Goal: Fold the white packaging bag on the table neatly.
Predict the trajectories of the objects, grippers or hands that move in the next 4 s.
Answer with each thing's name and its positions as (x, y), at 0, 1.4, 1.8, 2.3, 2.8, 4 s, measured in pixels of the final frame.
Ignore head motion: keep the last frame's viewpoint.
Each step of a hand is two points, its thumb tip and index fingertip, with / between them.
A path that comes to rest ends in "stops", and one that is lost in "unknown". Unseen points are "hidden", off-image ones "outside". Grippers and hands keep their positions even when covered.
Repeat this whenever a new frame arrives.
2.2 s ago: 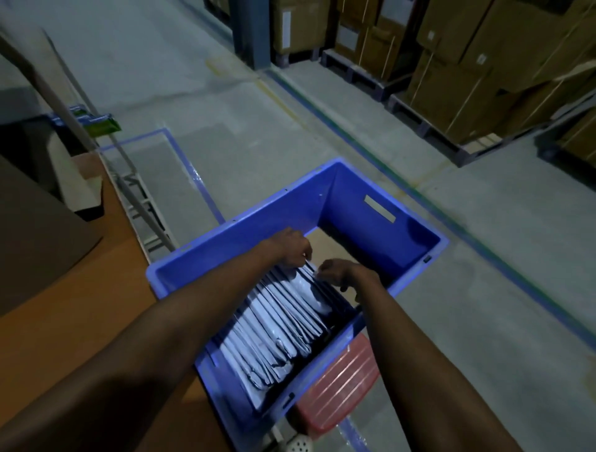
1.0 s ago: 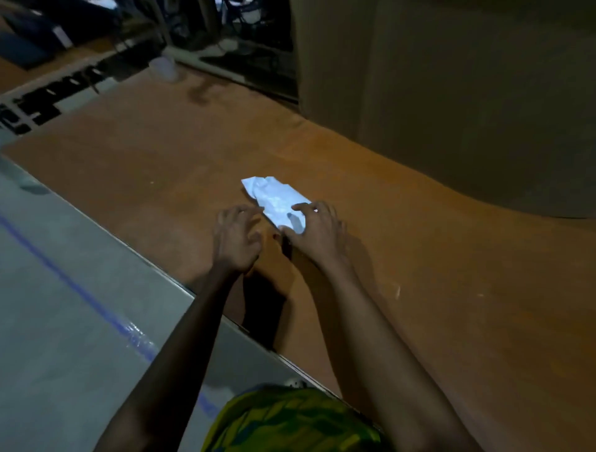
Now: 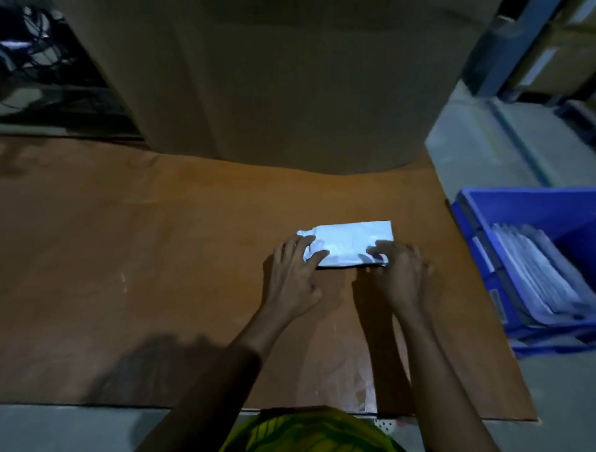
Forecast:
left hand: (308, 279)/(323, 254) (332, 256)/(324, 226) (332, 259)/(325, 228) (335, 254)/(326, 223) (342, 263)/(347, 257) (341, 240)/(340, 216)
right hand: (378, 268)/(367, 254) (341, 248)/(348, 224) (340, 252)/(348, 228) (339, 247)/(346, 223) (370, 264)/(367, 253) (356, 239)/(359, 222)

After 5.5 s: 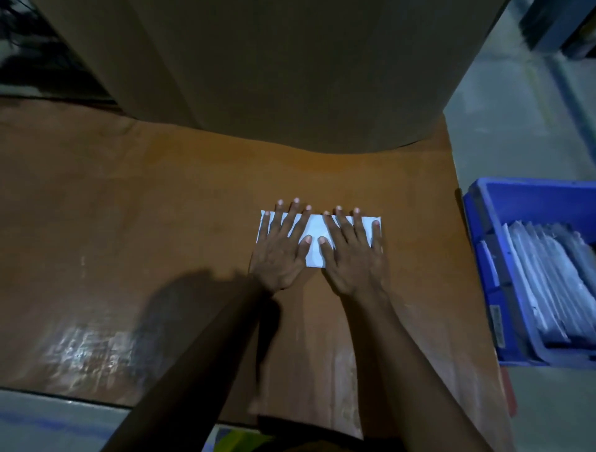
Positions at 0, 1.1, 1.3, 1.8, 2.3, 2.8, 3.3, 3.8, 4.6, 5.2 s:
white packaging bag with black strip: (318, 237) (322, 244) (324, 246) (322, 245) (328, 258) (333, 265) (333, 260) (320, 262) (333, 263) (330, 264)
left hand: (305, 236)/(305, 209) (275, 275)/(282, 240) (267, 285)/(292, 253) (276, 271)/(280, 271) (287, 220)/(290, 224) (338, 262)/(335, 233) (330, 258)/(328, 231) (293, 259)/(289, 233) (333, 270)/(336, 260) (316, 277)/(323, 267)
right hand: (329, 240)/(333, 215) (370, 269)/(382, 251) (372, 276)/(373, 253) (384, 269)/(381, 262) (395, 224)/(396, 224) (357, 258)/(360, 232) (353, 256)/(356, 232) (318, 262)/(319, 240) (370, 259)/(369, 249) (357, 284)/(354, 273)

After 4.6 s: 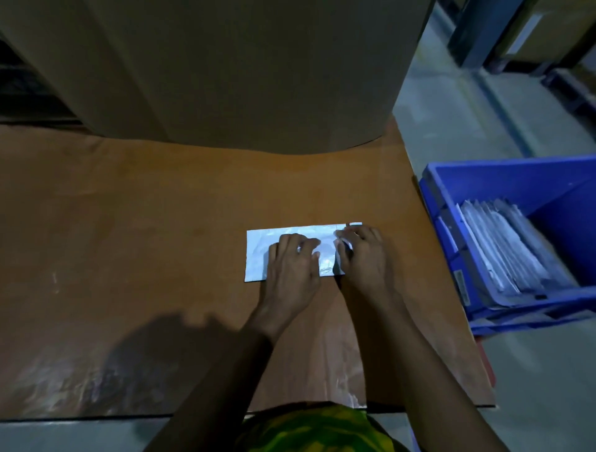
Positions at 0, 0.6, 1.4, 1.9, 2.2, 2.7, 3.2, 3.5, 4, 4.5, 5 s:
left hand: (313, 253)/(314, 244) (298, 262)/(304, 252) (272, 256)/(276, 250) (284, 253)/(281, 229) (280, 256)/(273, 231) (301, 258)/(298, 233) (304, 261)/(306, 254) (277, 261)/(284, 256) (269, 255)/(274, 249) (301, 254)/(298, 231) (293, 257)/(282, 231)
right hand: (345, 240)/(343, 233) (336, 264)/(332, 255) (299, 256)/(295, 248) (298, 251)/(295, 230) (314, 248)/(315, 226) (326, 253)/(326, 232) (331, 263)/(331, 252) (318, 268)/(316, 259) (300, 256)/(297, 247) (320, 249)/(322, 228) (317, 251)/(323, 229)

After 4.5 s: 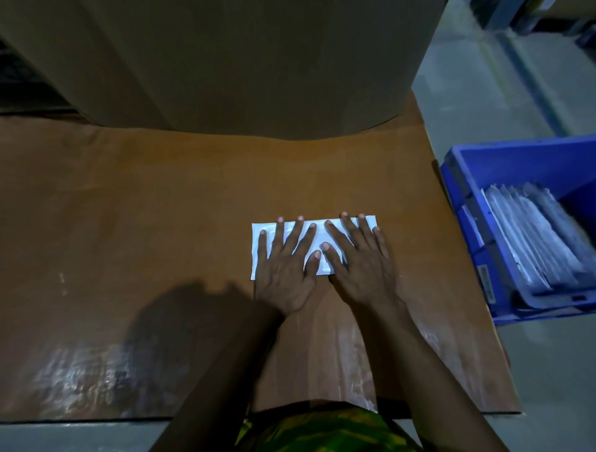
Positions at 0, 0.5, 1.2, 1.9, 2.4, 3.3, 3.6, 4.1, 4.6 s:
left hand: (312, 251)/(308, 225) (304, 255)/(291, 226) (293, 246)/(288, 221) (301, 242)/(295, 214) (296, 250)/(297, 224) (285, 249)/(285, 222) (288, 252)/(284, 225) (309, 251)/(305, 223) (299, 270)/(297, 253)
right hand: (332, 246)/(334, 222) (330, 248)/(335, 223) (311, 243)/(311, 222) (333, 247)/(335, 226) (313, 247)/(310, 227) (318, 246)/(325, 222) (324, 249)/(328, 223) (326, 246)/(328, 227) (331, 275)/(339, 259)

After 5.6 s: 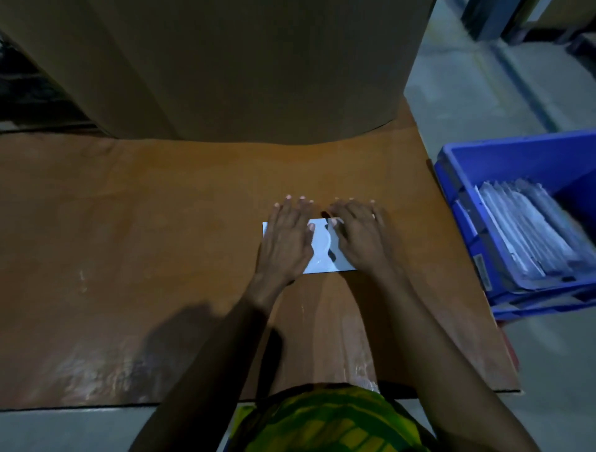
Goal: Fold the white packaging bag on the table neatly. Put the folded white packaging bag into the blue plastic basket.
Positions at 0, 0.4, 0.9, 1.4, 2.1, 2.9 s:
white packaging bag with black strip: (321, 245) (321, 243) (325, 244) (321, 241) (320, 245) (359, 224)
left hand: (307, 224)/(307, 206) (312, 241)/(307, 215) (313, 249)/(316, 238) (285, 261)/(294, 250) (292, 240)/(285, 215) (342, 205)/(343, 197)
right hand: (338, 221)/(334, 210) (325, 236)/(322, 216) (345, 241)/(347, 233) (320, 261)/(316, 255) (347, 240)/(351, 216) (387, 212)/(391, 203)

